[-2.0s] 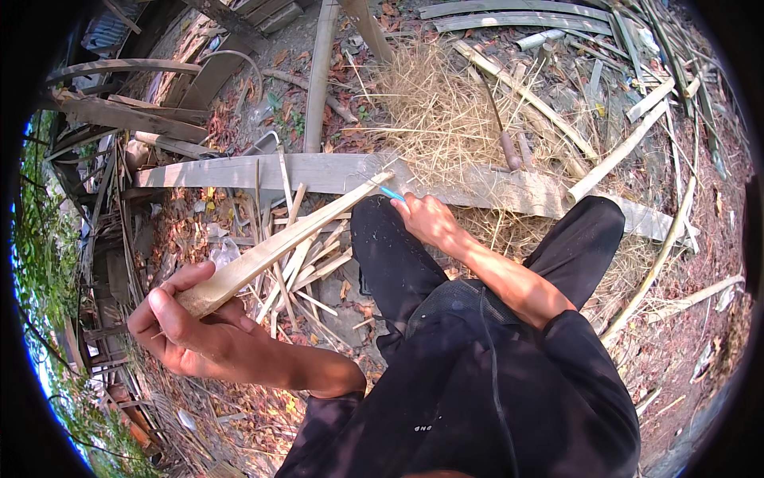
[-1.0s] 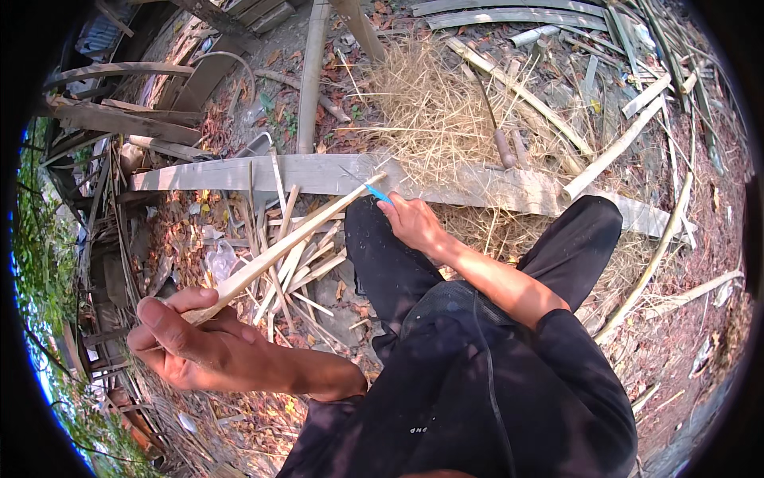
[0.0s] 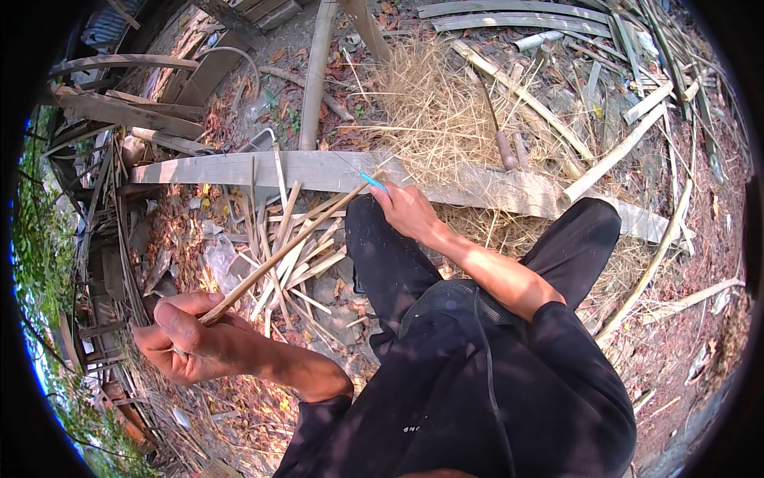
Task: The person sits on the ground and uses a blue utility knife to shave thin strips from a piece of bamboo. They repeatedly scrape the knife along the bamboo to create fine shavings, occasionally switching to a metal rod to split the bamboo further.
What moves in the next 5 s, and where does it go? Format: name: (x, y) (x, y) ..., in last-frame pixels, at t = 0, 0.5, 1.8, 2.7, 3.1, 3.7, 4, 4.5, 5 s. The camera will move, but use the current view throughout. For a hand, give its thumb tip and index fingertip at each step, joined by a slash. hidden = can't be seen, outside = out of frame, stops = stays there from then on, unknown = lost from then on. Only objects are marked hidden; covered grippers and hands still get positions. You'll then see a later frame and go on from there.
flat bamboo strip: (282, 253) (294, 258) (274, 232) (254, 221) (271, 221) (270, 221) (277, 224) (291, 215) (275, 229)
blue utility knife: (371, 182) (395, 189) (403, 186) (329, 221) (359, 200) (387, 185) (399, 184) (397, 176) (397, 171)
left hand: (152, 307)/(185, 322) (166, 321)/(194, 326) (131, 239)/(185, 255) (125, 202)/(181, 243) (135, 217)/(193, 235) (133, 200)/(190, 242) (137, 213)/(194, 232) (136, 209)/(198, 236) (152, 195)/(181, 191)
right hand: (382, 197)/(394, 200) (391, 197)/(407, 201) (405, 183)/(407, 206) (353, 232)/(366, 230) (377, 217)/(388, 216) (391, 198)/(406, 202) (398, 198)/(413, 197) (397, 187)/(411, 192) (401, 174)/(408, 188)

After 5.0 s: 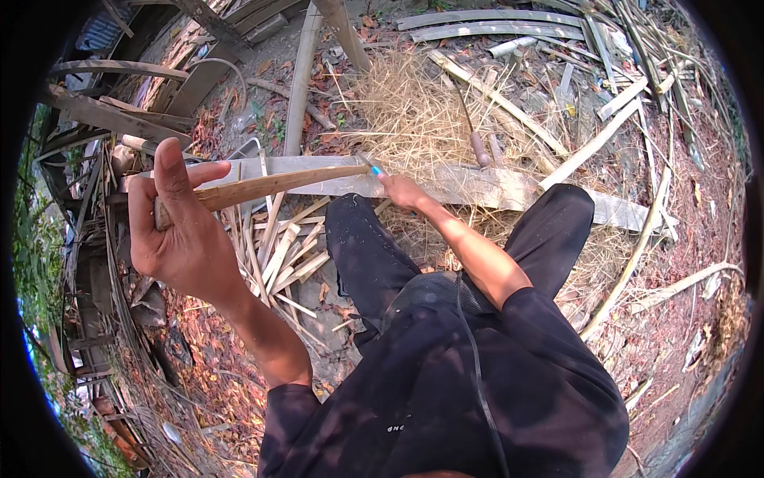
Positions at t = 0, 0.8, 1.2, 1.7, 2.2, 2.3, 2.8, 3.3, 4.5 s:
flat bamboo strip: (263, 186) (254, 177) (264, 170) (264, 163) (256, 162) (254, 162) (283, 157) (299, 162) (276, 148)
blue utility knife: (376, 171) (310, 180) (326, 184) (336, 159) (274, 176) (314, 164) (354, 169) (385, 182) (450, 188)
left hand: (164, 147)/(186, 152) (155, 156)/(190, 196) (142, 151)/(184, 155) (145, 175)/(184, 195) (121, 164)/(178, 190) (125, 161)/(177, 192) (132, 165)/(173, 189) (146, 152)/(183, 181) (123, 118)/(168, 142)
right hand: (380, 173)/(386, 187) (331, 215)/(346, 212) (352, 206)/(365, 203) (356, 197)/(365, 199) (304, 220)/(326, 215) (316, 211)/(338, 210) (363, 193)/(379, 200) (379, 199)/(390, 202) (467, 160)/(477, 150)

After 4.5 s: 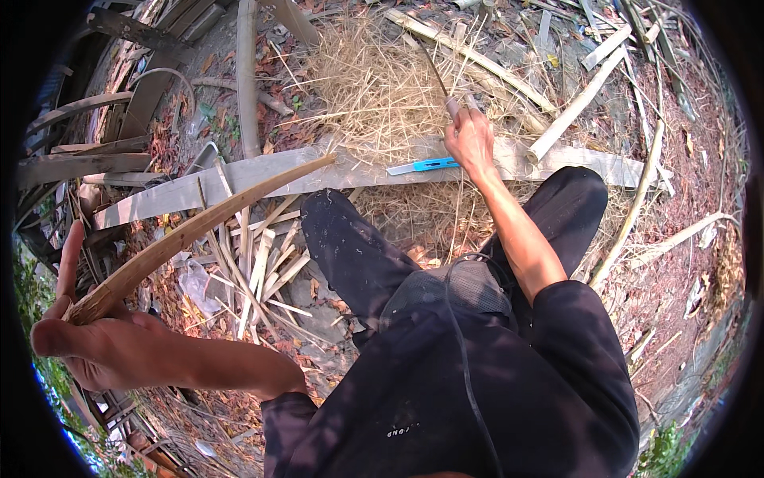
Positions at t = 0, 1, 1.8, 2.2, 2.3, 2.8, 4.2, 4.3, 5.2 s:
flat bamboo strip: (193, 227) (117, 276) (160, 246) (100, 299) (135, 264) (135, 293) (173, 280) (174, 285) (199, 304)
machete with wooden handle: (441, 81) (396, 94) (388, 151) (356, 182) (357, 202) (344, 188) (371, 188) (367, 176) (381, 191)
right hand: (446, 131)/(456, 118) (459, 171)/(465, 161) (423, 201)/(433, 196) (404, 222)/(414, 224) (400, 224)/(410, 218) (396, 229)/(408, 219) (410, 221)/(416, 213) (410, 212)/(416, 205) (426, 217)/(431, 212)

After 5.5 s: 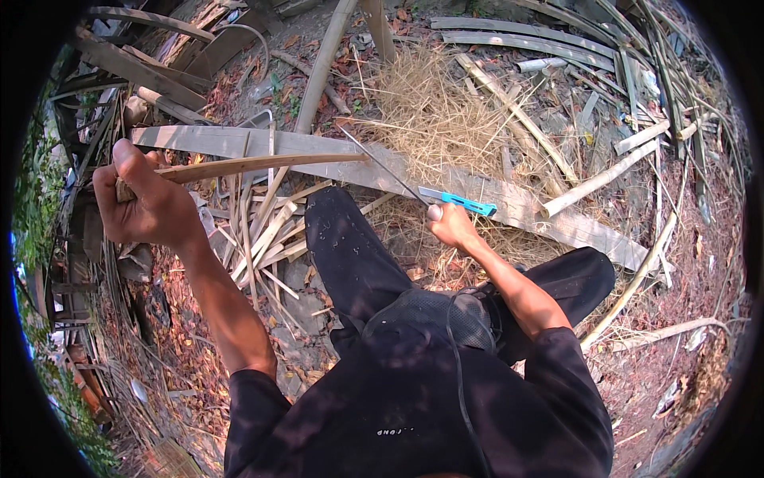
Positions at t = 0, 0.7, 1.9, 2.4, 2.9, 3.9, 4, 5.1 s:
flat bamboo strip: (243, 164) (246, 163) (250, 157) (244, 159) (239, 169) (235, 169) (239, 169) (270, 180)
blue utility knife: (460, 201) (460, 201) (460, 201) (460, 201) (460, 201) (460, 201) (460, 201) (397, 147)
machete with wooden handle: (396, 178) (377, 169) (392, 197) (399, 203) (383, 155) (402, 149) (409, 142) (452, 142)
left hand: (126, 140)/(144, 161) (155, 132)/(159, 166) (156, 119)/(163, 149) (133, 132)/(146, 156) (128, 161)/(144, 183) (103, 164)/(116, 182) (100, 165)/(113, 184) (135, 209)/(143, 221)
right hand: (432, 224)/(437, 219) (420, 231)/(426, 225) (427, 238)/(430, 239) (432, 243)/(435, 240) (413, 222)/(416, 215) (439, 187)/(447, 183) (445, 179)/(455, 174) (404, 169)/(407, 154)

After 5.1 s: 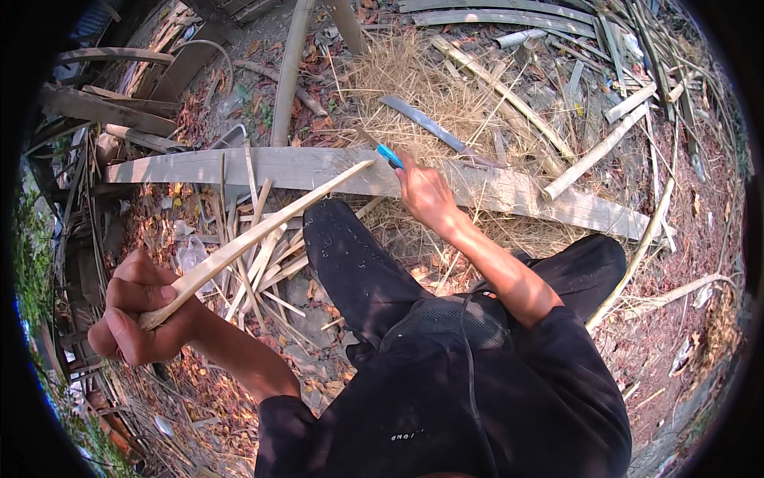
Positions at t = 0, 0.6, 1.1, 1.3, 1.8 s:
flat bamboo strip: (253, 234) (254, 234) (258, 212) (254, 201) (259, 183)
blue utility knife: (387, 154) (374, 186) (397, 179) (378, 160) (397, 178)
left hand: (114, 311)/(127, 318) (102, 296)/(116, 308) (87, 255)/(107, 274) (81, 225)/(99, 252) (82, 184)/(96, 209)
right hand: (397, 176)/(398, 158) (393, 205)/(391, 193) (394, 191)/(401, 187) (375, 183)/(380, 180) (395, 187)/(403, 186)

